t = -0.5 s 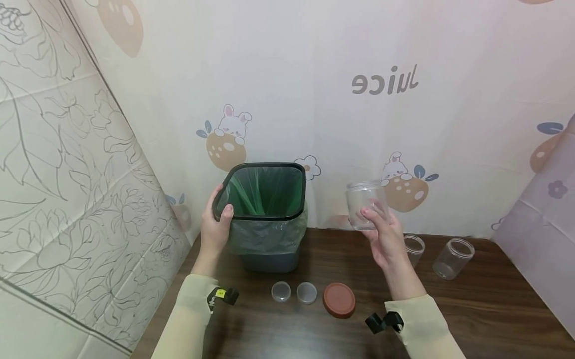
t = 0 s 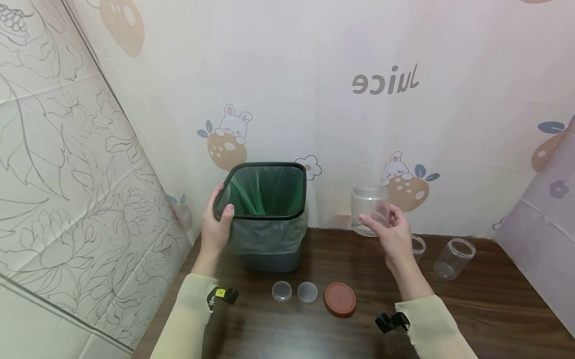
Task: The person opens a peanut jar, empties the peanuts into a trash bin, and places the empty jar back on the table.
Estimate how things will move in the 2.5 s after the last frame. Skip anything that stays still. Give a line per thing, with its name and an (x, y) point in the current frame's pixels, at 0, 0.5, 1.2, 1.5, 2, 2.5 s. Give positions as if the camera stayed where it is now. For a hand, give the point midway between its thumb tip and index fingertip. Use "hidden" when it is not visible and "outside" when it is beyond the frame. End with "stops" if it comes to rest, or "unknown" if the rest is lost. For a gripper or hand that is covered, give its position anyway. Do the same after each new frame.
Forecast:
wide clear plastic jar: (369, 210) (368, 229) (363, 246) (363, 248) stops
right hand: (380, 210) (378, 225) (375, 245) (376, 247) (375, 249) (371, 250)

